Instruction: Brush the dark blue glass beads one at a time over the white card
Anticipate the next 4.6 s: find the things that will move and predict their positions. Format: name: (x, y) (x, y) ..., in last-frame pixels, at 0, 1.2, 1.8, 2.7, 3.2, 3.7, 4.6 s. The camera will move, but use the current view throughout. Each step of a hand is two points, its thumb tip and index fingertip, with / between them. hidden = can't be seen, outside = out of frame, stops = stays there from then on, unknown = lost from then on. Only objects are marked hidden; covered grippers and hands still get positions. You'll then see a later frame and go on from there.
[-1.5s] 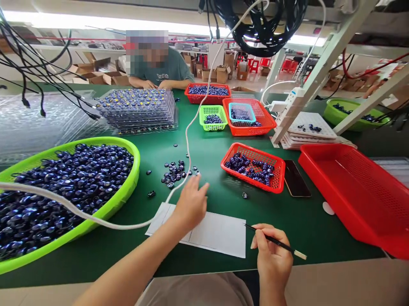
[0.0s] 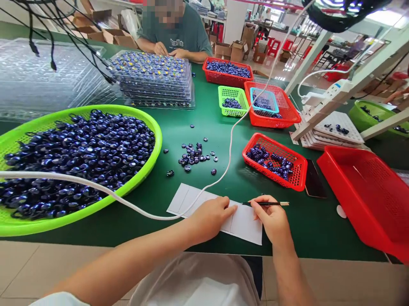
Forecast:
thin black brush-like tool with a cream end: (267, 203) (265, 204) (277, 213) (290, 227) (289, 230) (283, 236) (279, 240)
left hand: (221, 215)/(235, 210) (221, 215)/(234, 212) (227, 209)/(235, 206) (257, 217)/(253, 212) (255, 223)/(244, 215) (253, 220)/(241, 214) (252, 219)/(241, 213)
right hand: (253, 200)/(254, 202) (251, 202)/(254, 204) (262, 208)/(264, 210) (277, 218)/(282, 221) (273, 220)/(277, 223) (262, 227)/(267, 226) (259, 227)/(262, 226)

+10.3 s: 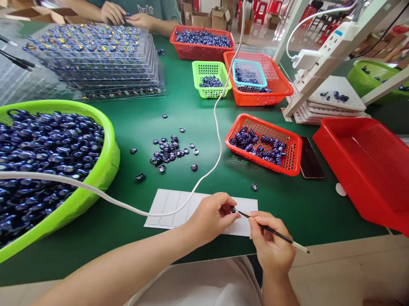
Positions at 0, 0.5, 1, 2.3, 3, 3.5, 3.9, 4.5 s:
thin black brush-like tool with a cream end: (273, 231) (272, 230) (271, 230) (269, 228) (270, 229) (303, 229) (302, 226) (266, 209)
left hand: (237, 215)/(235, 210) (237, 215)/(235, 209) (237, 215)/(235, 210) (236, 213)/(236, 208) (238, 212)/(238, 206) (212, 186)/(218, 169) (253, 186)/(254, 185) (209, 215)/(226, 211)
right hand: (250, 222)/(254, 223) (249, 222)/(253, 222) (249, 222)/(252, 222) (249, 220)/(252, 220) (251, 220)/(254, 218) (286, 215)/(287, 215) (286, 216)/(285, 214) (250, 205)/(250, 203)

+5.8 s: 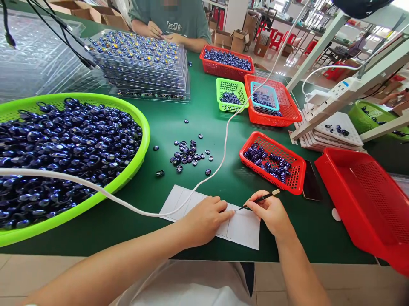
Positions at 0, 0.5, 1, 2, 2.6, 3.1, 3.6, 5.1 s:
thin black brush-like tool with a cream end: (259, 200) (266, 207) (261, 204) (287, 238) (282, 245) (279, 244) (278, 244) (273, 241)
left hand: (219, 219)/(233, 216) (220, 216)/(233, 215) (220, 217)/(233, 215) (249, 226)/(248, 216) (249, 230)/(242, 218) (248, 229)/(242, 219) (249, 230)/(241, 219) (242, 221)/(241, 220)
right hand: (246, 200)/(252, 202) (252, 205)/(254, 207) (248, 204)/(251, 206) (274, 227)/(279, 231) (263, 233)/(270, 235) (258, 232)/(264, 233) (257, 231)/(263, 232) (258, 234)/(255, 232)

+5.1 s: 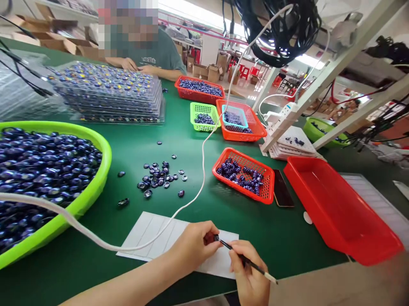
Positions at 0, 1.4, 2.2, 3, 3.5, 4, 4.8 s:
thin black brush-like tool with a cream end: (249, 261) (250, 262) (242, 277) (248, 268) (242, 284) (236, 291) (255, 286)
right hand: (234, 256)/(231, 255) (234, 257)/(235, 251) (232, 266)/(223, 261) (233, 260)/(231, 255) (227, 267)/(226, 262) (226, 273)/(222, 267) (235, 274)/(238, 267)

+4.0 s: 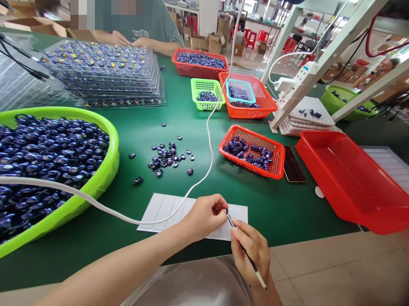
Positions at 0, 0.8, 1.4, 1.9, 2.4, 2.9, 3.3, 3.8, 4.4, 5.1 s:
thin black brush-like tool with a cream end: (246, 251) (264, 247) (260, 239) (260, 237) (261, 237) (260, 236) (257, 235) (262, 235) (260, 232) (256, 237)
right hand: (236, 237)/(232, 232) (245, 238)/(247, 232) (243, 230)/(246, 225) (243, 229)/(245, 225) (243, 228)/(247, 225) (242, 227)/(245, 224) (240, 225)/(242, 224) (243, 225)/(247, 223) (242, 225)/(245, 221) (239, 228)/(239, 224)

